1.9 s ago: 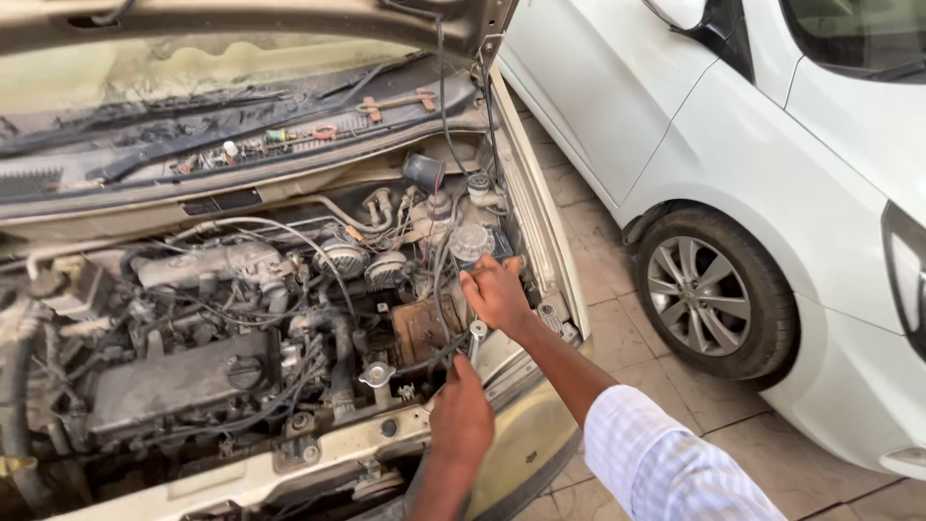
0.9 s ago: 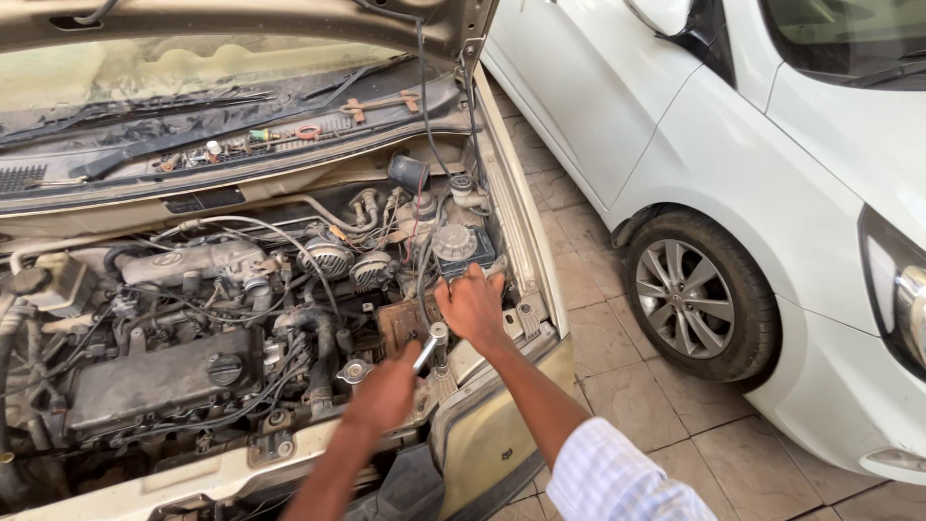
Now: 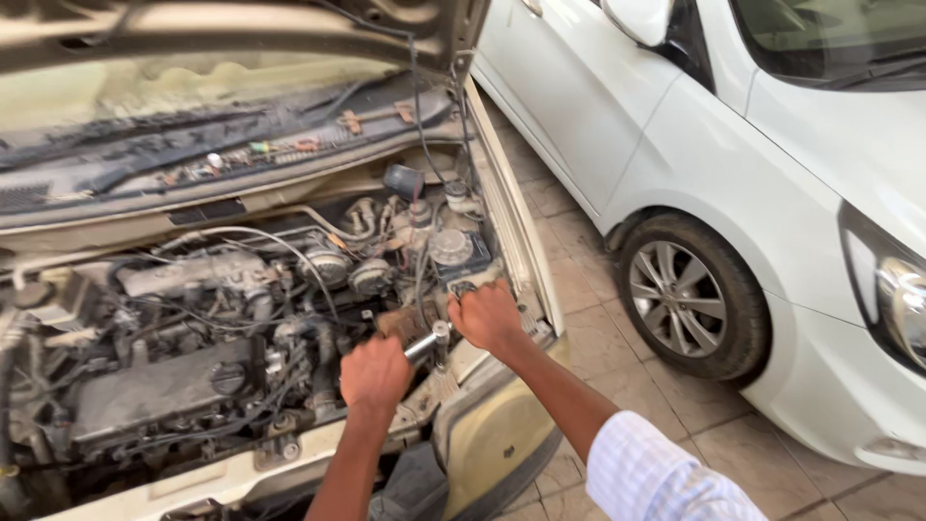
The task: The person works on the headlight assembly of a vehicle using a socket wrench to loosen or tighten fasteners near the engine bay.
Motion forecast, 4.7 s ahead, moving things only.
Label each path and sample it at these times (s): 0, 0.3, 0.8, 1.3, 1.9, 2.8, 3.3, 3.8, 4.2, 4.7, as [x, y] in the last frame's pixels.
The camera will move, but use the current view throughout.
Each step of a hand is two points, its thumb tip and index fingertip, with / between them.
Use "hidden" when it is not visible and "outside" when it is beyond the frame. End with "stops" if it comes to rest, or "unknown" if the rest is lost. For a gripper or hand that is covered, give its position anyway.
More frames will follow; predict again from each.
chrome T-handle socket wrench: [431, 339] [428, 342] [424, 335] [427, 353] [436, 317] [440, 329] [420, 326] [406, 336] [444, 300] [475, 274]
left hand: [392, 357]/[390, 358] [389, 351]/[386, 342] [386, 336]/[379, 321] [386, 331]/[394, 308] [391, 314]/[393, 297] [408, 299]/[411, 284] [392, 321]/[388, 276] [395, 343]/[402, 318] [440, 314]/[439, 275] [439, 357]/[418, 348]
right hand: [449, 299]/[473, 318] [449, 302]/[471, 319] [447, 311]/[471, 338] [452, 328]/[477, 357] [456, 309]/[483, 340] [455, 341]/[480, 368] [428, 342]/[454, 306] [426, 346]/[443, 339] [448, 323]/[446, 286] [474, 298]/[477, 294]

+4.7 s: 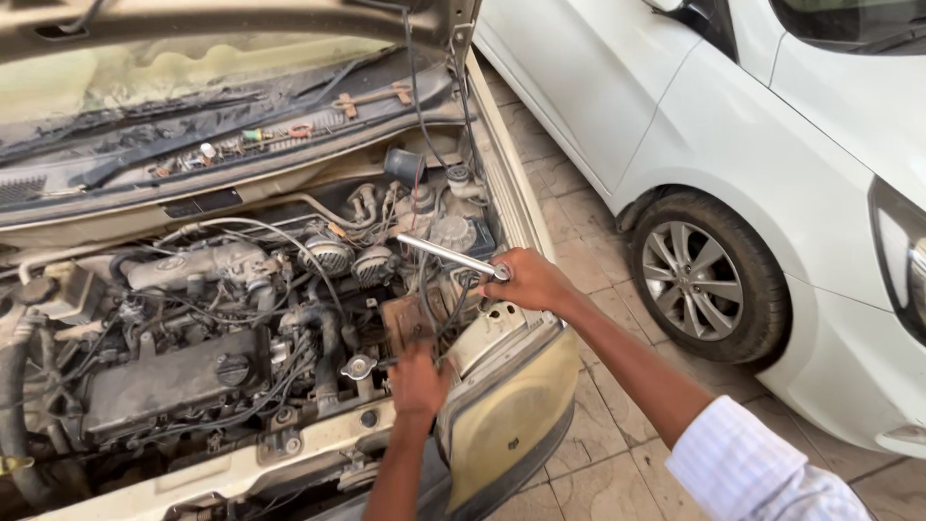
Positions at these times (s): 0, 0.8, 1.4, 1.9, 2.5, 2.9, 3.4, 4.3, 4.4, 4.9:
chrome T-handle socket wrench: [485, 268] [535, 252] [528, 252] [525, 261] [535, 260] [536, 258] [534, 253] [529, 251] [532, 252] [528, 261]
left hand: [450, 351]/[429, 342] [446, 362]/[444, 358] [444, 359]/[442, 356] [452, 353]/[428, 330] [513, 261]/[500, 262] [516, 264]/[503, 278] [522, 277]/[512, 295] [516, 280]/[505, 240] [505, 283]/[503, 235] [496, 299]/[501, 300]
right hand: [484, 293]/[488, 288] [535, 273]/[538, 269] [533, 272]/[534, 270] [529, 286]/[525, 277] [537, 283]/[541, 254] [567, 240]/[551, 238] [526, 250]/[532, 250] [538, 260]/[520, 247] [535, 258]/[516, 253] [536, 251]/[540, 230]

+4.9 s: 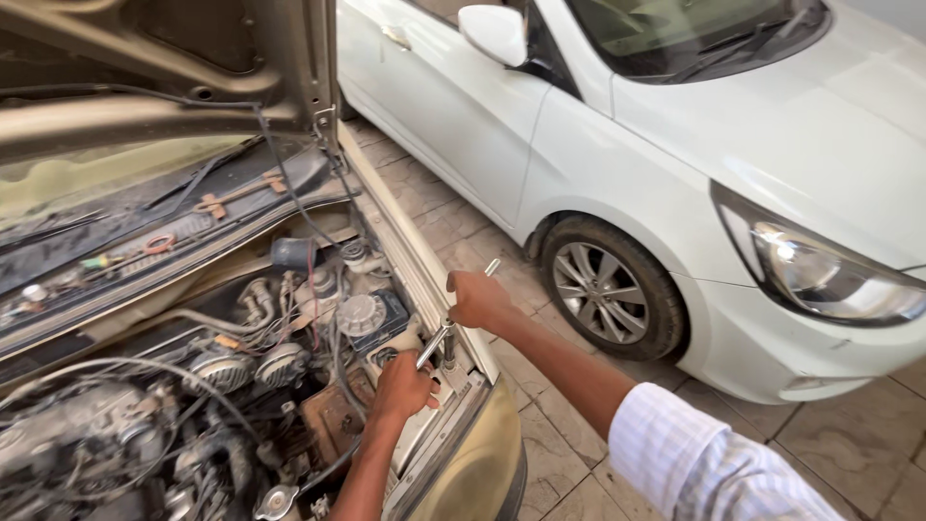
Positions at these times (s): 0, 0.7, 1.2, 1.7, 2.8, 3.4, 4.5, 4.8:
chrome T-handle socket wrench: [449, 324] [464, 317] [443, 323] [444, 332] [450, 316] [448, 329] [429, 314] [446, 326]
left hand: [423, 373]/[429, 372] [505, 367]/[500, 353] [425, 376]/[405, 339] [437, 379]/[426, 380] [453, 305]/[487, 287] [432, 321]/[440, 307] [426, 311]/[418, 309] [445, 292]/[478, 278]
right hand: [455, 313]/[454, 289] [456, 321]/[457, 276] [434, 340]/[411, 342] [426, 315]/[452, 274] [425, 356]/[406, 346] [448, 388]/[472, 386] [438, 323]/[432, 319] [429, 346]/[411, 346]

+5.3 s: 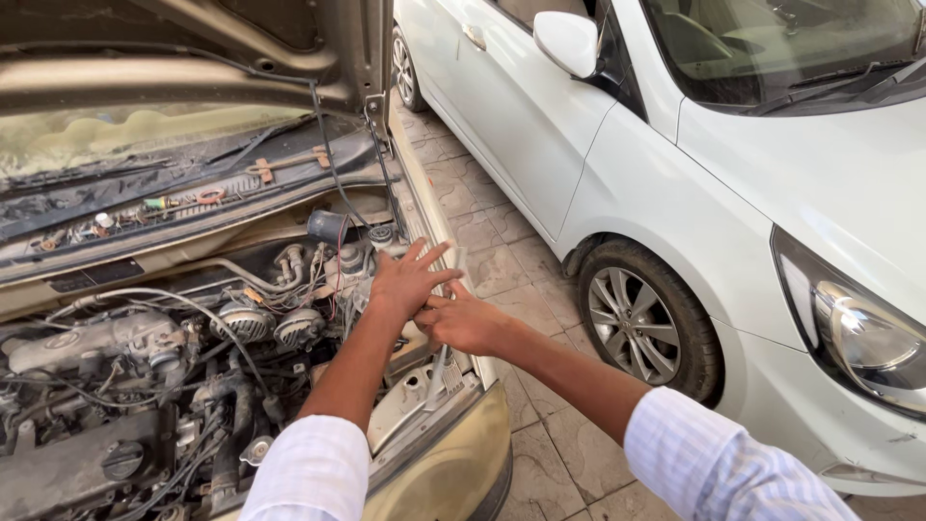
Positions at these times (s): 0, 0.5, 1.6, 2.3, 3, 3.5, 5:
chrome T-handle socket wrench: [444, 330] [441, 308] [444, 329] [447, 316] [432, 325] [435, 323] [437, 313]
left hand: [424, 304]/[456, 274] [407, 335]/[397, 329] [440, 306]/[477, 296] [406, 335]/[407, 326] [432, 343]/[426, 344] [430, 311]/[450, 294] [395, 299]/[405, 275]
right hand: [443, 349]/[439, 352] [456, 318]/[467, 318] [454, 331]/[442, 330] [465, 317]/[456, 307] [437, 334]/[424, 322] [449, 338]/[441, 349] [441, 326]/[431, 288]

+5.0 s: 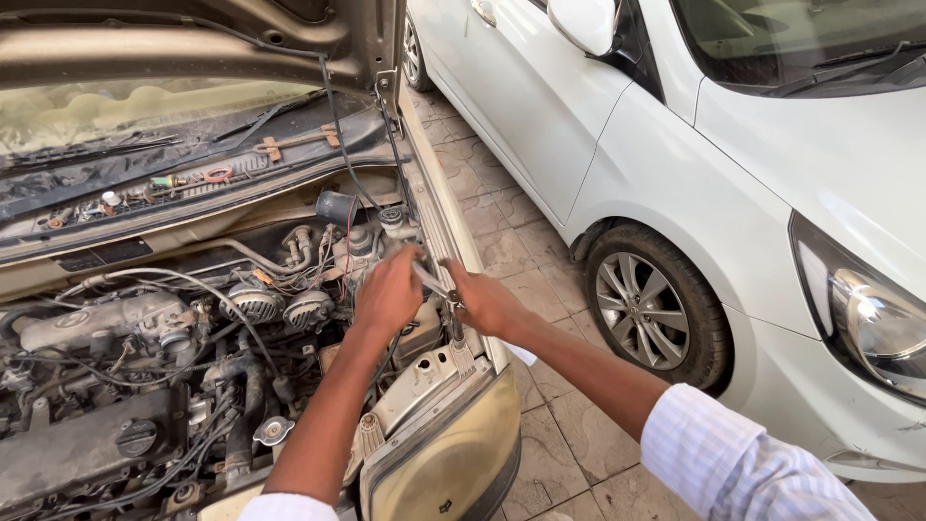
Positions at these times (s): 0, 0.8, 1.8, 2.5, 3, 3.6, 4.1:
chrome T-handle socket wrench: [453, 300] [464, 324] [451, 296] [451, 301] [457, 294] stops
left hand: [410, 285]/[420, 261] [475, 271]/[465, 289] [436, 312]/[441, 282] [448, 322]/[444, 278] [415, 317]/[420, 315] [451, 329]/[440, 311] [428, 313]/[423, 315]
right hand: [457, 313]/[447, 274] [468, 320]/[450, 324] [477, 291]/[466, 285] [455, 314]/[458, 294] [468, 302]/[456, 290] [461, 288]/[462, 278] [459, 307]/[459, 292]

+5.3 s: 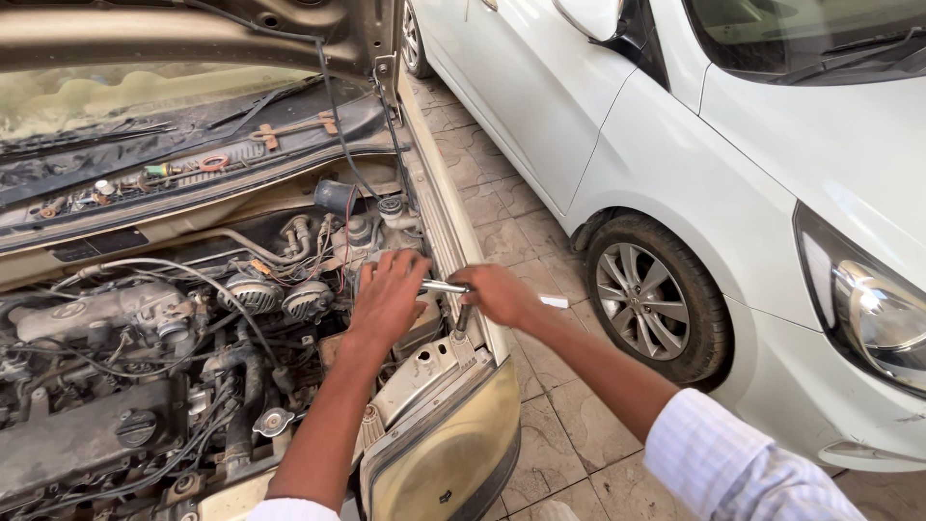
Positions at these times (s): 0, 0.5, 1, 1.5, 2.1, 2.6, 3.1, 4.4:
left hand: [422, 309]/[424, 270] [433, 327]/[424, 325] [426, 306]/[430, 261] [441, 329]/[432, 329] [429, 314]/[429, 267] [451, 320]/[439, 316] [462, 327]/[438, 317] [417, 309]/[426, 278]
right hand: [458, 299]/[450, 281] [448, 278]/[477, 284] [464, 298]/[459, 285] [448, 283]/[482, 293] [465, 298]/[456, 285] [441, 286]/[481, 290] [452, 287]/[461, 269] [473, 293]/[467, 289]

